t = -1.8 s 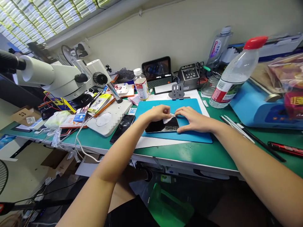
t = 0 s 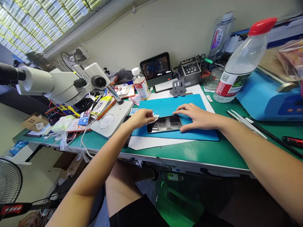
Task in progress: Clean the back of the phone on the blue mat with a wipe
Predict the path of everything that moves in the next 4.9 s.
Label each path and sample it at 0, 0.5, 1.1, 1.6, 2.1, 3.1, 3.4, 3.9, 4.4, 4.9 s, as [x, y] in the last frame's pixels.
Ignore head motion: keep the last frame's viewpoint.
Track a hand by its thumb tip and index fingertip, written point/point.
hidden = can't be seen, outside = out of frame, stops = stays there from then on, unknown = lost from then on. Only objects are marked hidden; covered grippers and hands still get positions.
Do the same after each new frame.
white wipe: [154, 118] [153, 123] [150, 121] [168, 118] [148, 122] [156, 117] [155, 121] [157, 122] [154, 118] [155, 121]
left hand: [155, 118]/[151, 119] [162, 140]/[160, 124] [160, 137]/[156, 123] [182, 134]/[174, 120] [158, 131]/[154, 121] [162, 127]/[158, 120] [161, 127]/[157, 117] [160, 128]/[159, 124] [160, 128]/[161, 118] [159, 128]/[160, 122]
right hand: [179, 130]/[170, 115] [176, 129]/[169, 113] [174, 132]/[168, 116] [174, 126]/[170, 116] [171, 130]/[171, 117] [169, 127]/[170, 113] stops

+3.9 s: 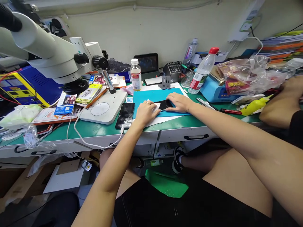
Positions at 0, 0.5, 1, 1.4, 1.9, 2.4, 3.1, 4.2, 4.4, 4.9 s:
white wipe: [156, 107] [154, 104] [154, 106] [159, 102] [167, 99] [178, 102] [171, 95] [171, 100] [174, 98] [173, 95]
left hand: [159, 110]/[157, 109] [160, 111]/[159, 104] [159, 111]/[158, 107] [163, 111]/[164, 105] [169, 107]/[167, 105] [180, 107]/[178, 106] [174, 98]/[172, 103] [160, 101]/[164, 101] [161, 101]/[164, 100] [168, 101]/[171, 101]
right hand: [165, 111]/[164, 103] [166, 111]/[165, 103] [166, 111]/[165, 102] [168, 111]/[167, 103] [173, 108]/[169, 98] [175, 102]/[170, 97] [175, 101]/[170, 101] [175, 108]/[171, 102] [175, 106]/[173, 101] [175, 101]/[171, 98]

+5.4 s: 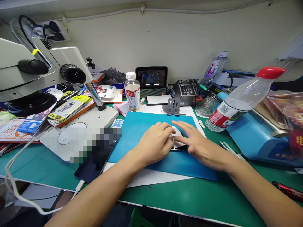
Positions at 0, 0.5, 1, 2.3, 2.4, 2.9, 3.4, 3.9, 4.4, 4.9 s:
white wipe: [177, 136] [173, 137] [178, 151] [154, 146] [153, 149] [181, 144] [163, 140] [157, 146] [174, 143] [173, 137]
left hand: [168, 137]/[176, 136] [168, 137]/[165, 144] [175, 147]/[178, 148] [167, 172]/[156, 139] [166, 174]/[156, 141] [196, 166]/[179, 136] [182, 158]/[164, 133] [176, 172]/[160, 137] [197, 171]/[178, 135] [191, 164]/[173, 132]
right hand: [186, 154]/[167, 139] [179, 152]/[168, 142] [195, 139]/[176, 131] [194, 130]/[175, 126] [197, 129]/[175, 125] [181, 138]/[174, 127] [178, 153]/[171, 130] [177, 151]/[171, 129] [178, 152]/[173, 126] [184, 144]/[171, 126]

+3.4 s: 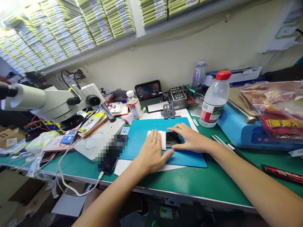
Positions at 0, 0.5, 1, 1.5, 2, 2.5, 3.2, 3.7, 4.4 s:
white wipe: [159, 139] [154, 143] [167, 139] [166, 135] [150, 141] [174, 139] [163, 139] [175, 138] [156, 141]
left hand: [174, 150]/[160, 133] [169, 161]/[157, 137] [183, 157]/[170, 133] [181, 154]/[167, 132] [160, 155]/[151, 136] [188, 152]/[176, 133] [179, 153]/[166, 135] [197, 155]/[181, 132] [171, 156]/[158, 136]
right hand: [171, 147]/[165, 130] [170, 146]/[166, 129] [172, 146]/[167, 127] [172, 138]/[166, 127] [176, 134]/[164, 126] [173, 138]/[165, 127] [169, 144]/[165, 130] [179, 136]/[167, 126] [171, 141]/[166, 129]

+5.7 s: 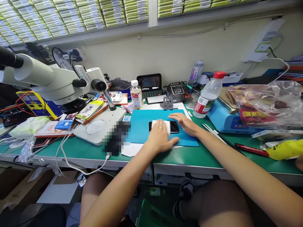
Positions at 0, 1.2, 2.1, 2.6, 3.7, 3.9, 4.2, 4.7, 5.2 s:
white wipe: [162, 126] [157, 122] [146, 114] hidden [143, 113] stops
black phone with silver edges: [166, 127] [166, 127] [154, 125] [157, 128] [162, 126] stops
left hand: [180, 138]/[166, 122] [154, 121]/[156, 122] [142, 113]/[144, 111] [151, 117]/[154, 116] [155, 134]/[154, 117] [155, 134]/[154, 119] stops
right hand: [180, 120]/[166, 118] [166, 133]/[167, 123] [151, 127]/[150, 123] [154, 120]/[153, 124] stops

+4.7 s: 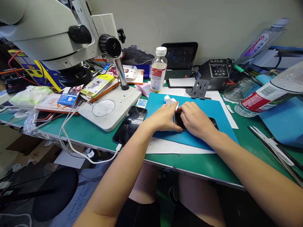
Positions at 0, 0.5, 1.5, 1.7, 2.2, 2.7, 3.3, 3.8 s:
left hand: [181, 131]/[181, 112] [181, 130]/[182, 112] [181, 131]/[182, 106] [181, 131]/[181, 104] [181, 131]/[181, 104] [181, 129]/[184, 111] [181, 130]/[185, 111] [181, 130]/[186, 109]

